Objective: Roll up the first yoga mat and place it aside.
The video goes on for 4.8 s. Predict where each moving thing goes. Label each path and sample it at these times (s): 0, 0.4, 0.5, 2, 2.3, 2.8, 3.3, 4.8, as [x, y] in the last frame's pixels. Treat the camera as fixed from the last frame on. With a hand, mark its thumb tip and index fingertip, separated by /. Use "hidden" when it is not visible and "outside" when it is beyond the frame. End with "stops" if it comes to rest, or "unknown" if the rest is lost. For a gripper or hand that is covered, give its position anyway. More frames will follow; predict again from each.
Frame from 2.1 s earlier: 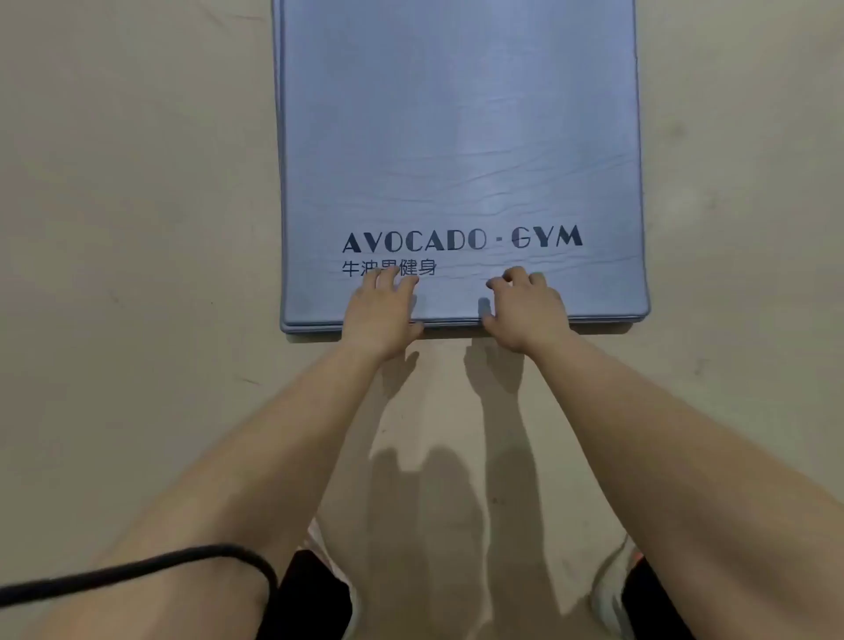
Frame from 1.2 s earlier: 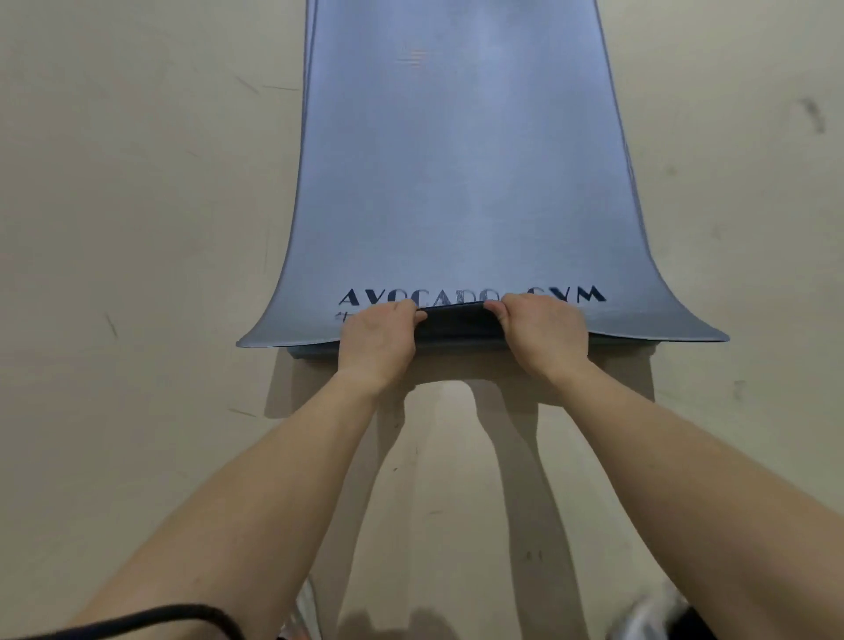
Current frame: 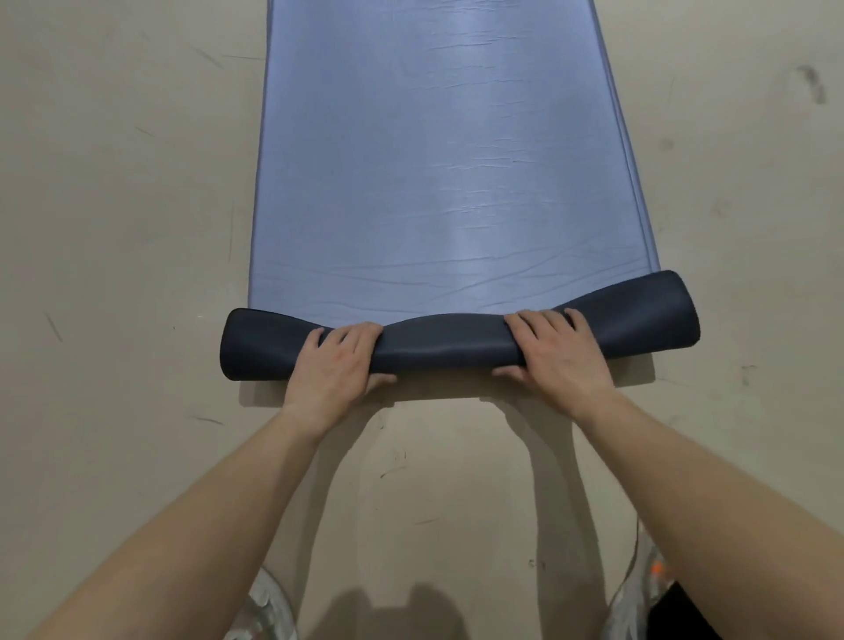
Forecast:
blue and black yoga mat: [446, 178] [448, 166] [446, 171] [443, 148] [445, 155] [445, 144] [446, 148] [447, 153]
left hand: [393, 371]/[373, 334] [392, 327]/[368, 326] [396, 318]/[373, 312] [402, 323]/[382, 277] [404, 262]/[397, 244] [403, 330]/[405, 266] [419, 327]/[407, 253] [405, 301]/[393, 231]
right hand: [492, 361]/[513, 319] [495, 312]/[540, 325] [494, 304]/[536, 320] [497, 336]/[502, 284] [497, 341]/[496, 243] [493, 330]/[488, 258] [503, 322]/[498, 247] [495, 296]/[491, 231]

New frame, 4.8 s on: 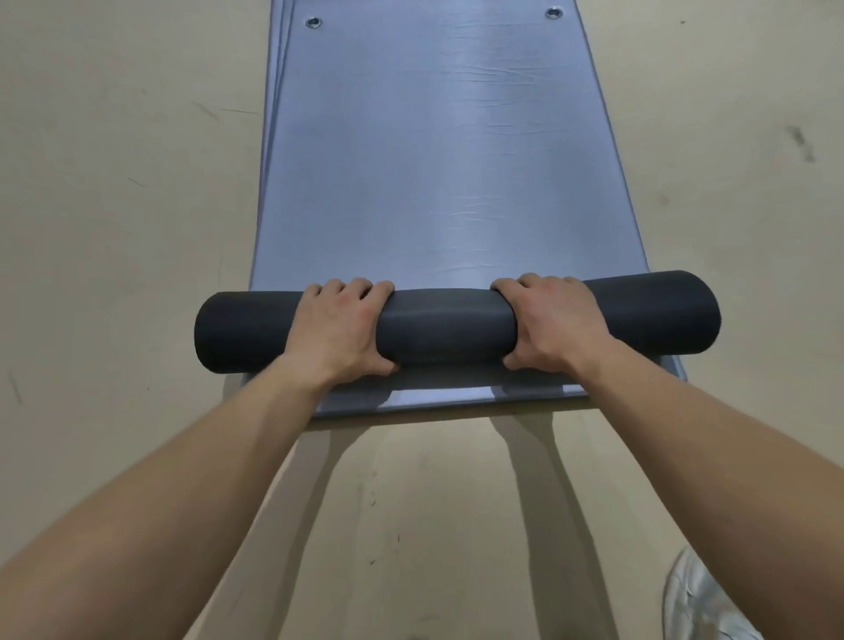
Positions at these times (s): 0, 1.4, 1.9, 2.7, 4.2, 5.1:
blue and black yoga mat: [446, 211] [458, 253] [460, 250] [454, 293] [450, 298] [443, 304]
left hand: [401, 366]/[389, 290] [401, 409]/[411, 321] [428, 356]/[421, 264] [411, 398]/[397, 288] [401, 375]/[392, 275] [390, 365]/[378, 273]
right hand: [498, 362]/[493, 292] [522, 415]/[517, 311] [513, 374]/[513, 266] [495, 382]/[498, 263] [495, 362]/[481, 255] [490, 357]/[465, 257]

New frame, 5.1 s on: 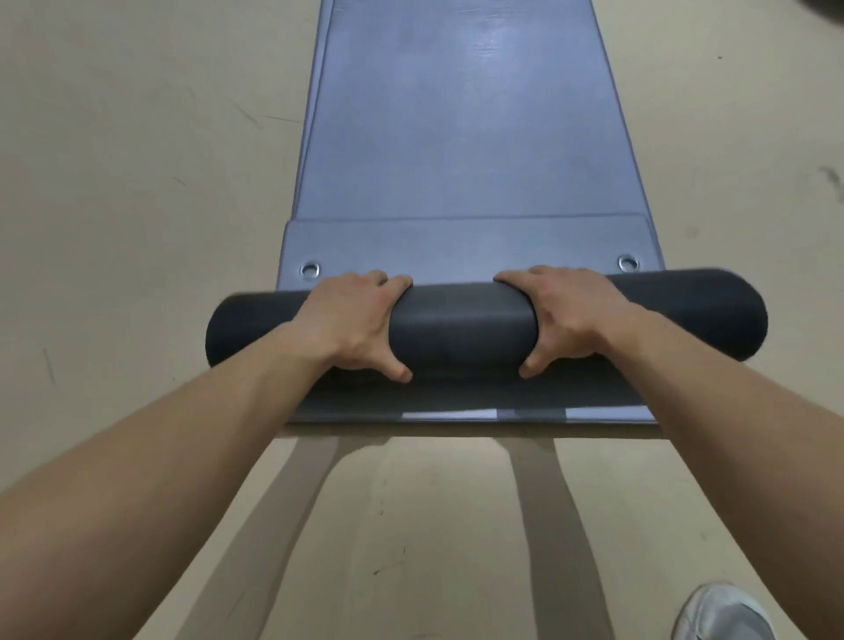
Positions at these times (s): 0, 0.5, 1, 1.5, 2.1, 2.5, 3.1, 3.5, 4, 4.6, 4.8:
blue and black yoga mat: [468, 319] [475, 316] [471, 305] [492, 352] [670, 357] [802, 358] [785, 361] [777, 359] [787, 383] [775, 364] [793, 350]
left hand: [412, 375]/[406, 285] [426, 362]/[412, 255] [444, 320]/[399, 280] [530, 391]/[467, 405] [779, 396]/[700, 423] outside/[837, 426] outside outside outside outside outside
right hand: [511, 375]/[492, 275] [504, 374]/[509, 250] [521, 330]/[497, 235] [503, 432]/[545, 380] [776, 425]/[808, 385] outside outside outside outside outside outside

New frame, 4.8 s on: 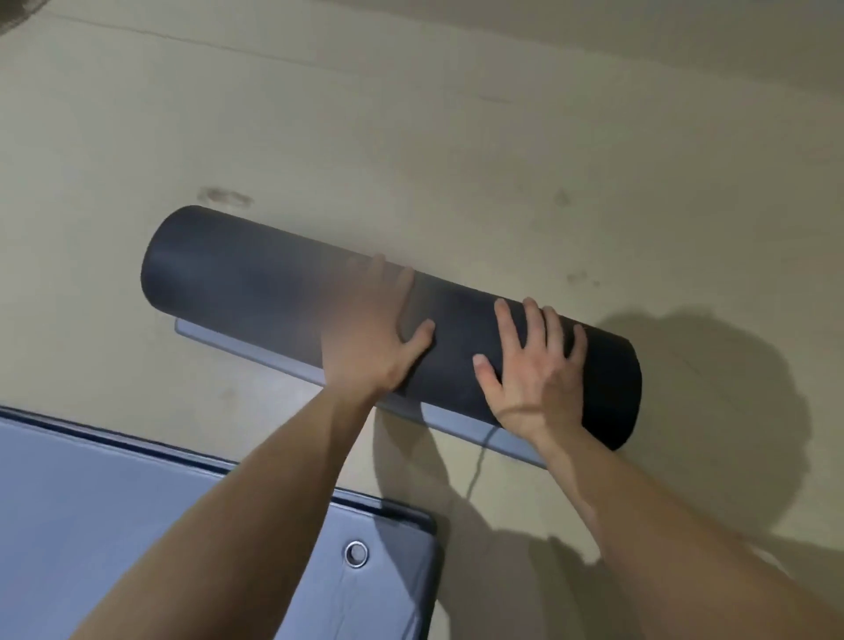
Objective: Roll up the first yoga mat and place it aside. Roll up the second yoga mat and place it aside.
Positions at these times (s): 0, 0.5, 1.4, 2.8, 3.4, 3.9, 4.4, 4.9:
blue and black yoga mat: [396, 330] [369, 310] [243, 228] stops
blue and black yoga mat: [92, 528] [92, 528] [92, 528] outside outside outside outside outside
left hand: [433, 322]/[412, 273] [413, 366]/[386, 292] [370, 472]/[268, 457] outside outside outside outside outside
right hand: [485, 356]/[509, 310] [470, 401]/[545, 325] [395, 502]/[383, 425] outside outside outside outside outside

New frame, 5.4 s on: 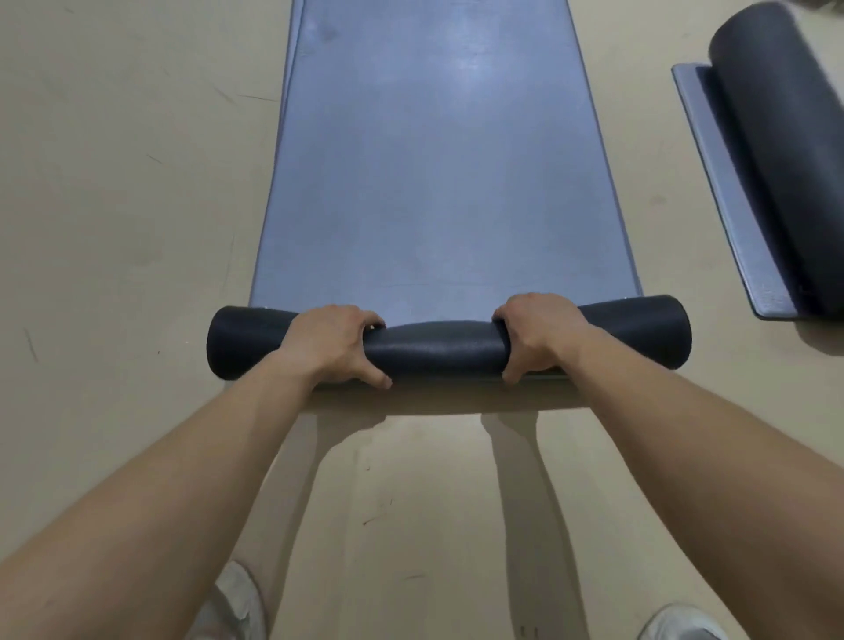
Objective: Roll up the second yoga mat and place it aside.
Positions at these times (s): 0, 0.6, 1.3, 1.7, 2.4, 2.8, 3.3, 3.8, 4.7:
blue and black yoga mat: [442, 185] [443, 204] [442, 198] [445, 202] [446, 224] [446, 216] [446, 211] [446, 238] [443, 256]
left hand: [394, 381]/[384, 323] [418, 363]/[395, 299] [395, 378]/[401, 307] [401, 371]/[396, 288] [418, 406]/[410, 324] [415, 377]/[392, 287] [402, 351]/[400, 260] [405, 384]/[402, 292] [404, 377]/[400, 308]
right hand: [499, 378]/[501, 333] [511, 361]/[502, 302] [507, 377]/[502, 305] [481, 358]/[482, 279] [499, 399]/[487, 329] [489, 361]/[486, 283] [499, 338]/[489, 257] [495, 386]/[488, 295] [482, 394]/[489, 296]

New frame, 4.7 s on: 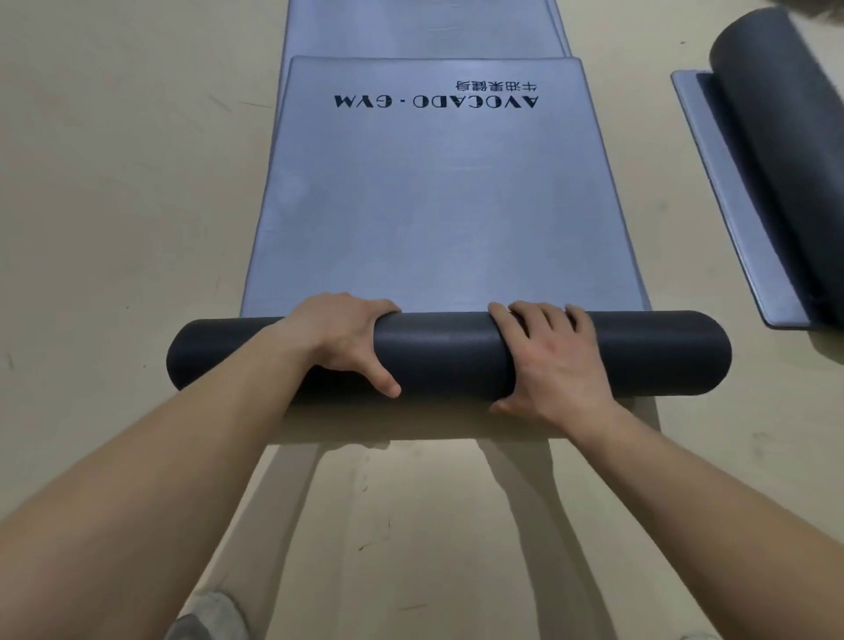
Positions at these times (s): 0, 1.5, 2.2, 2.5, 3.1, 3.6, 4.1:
blue and black yoga mat: [443, 264] [446, 263] [444, 276] [444, 262] [448, 310] [448, 281] [445, 326]
left hand: [403, 392]/[398, 318] [403, 343]/[380, 247] [405, 344]/[361, 270] [399, 330]/[368, 234] [398, 386]/[385, 280] [387, 359]/[361, 252] [374, 363]/[372, 262]
right hand: [486, 410]/[492, 306] [486, 359]/[491, 255] [471, 350]/[468, 238] [503, 348]/[497, 242] [489, 385]/[481, 276] [484, 340]/[496, 237] [476, 412]/[484, 285]

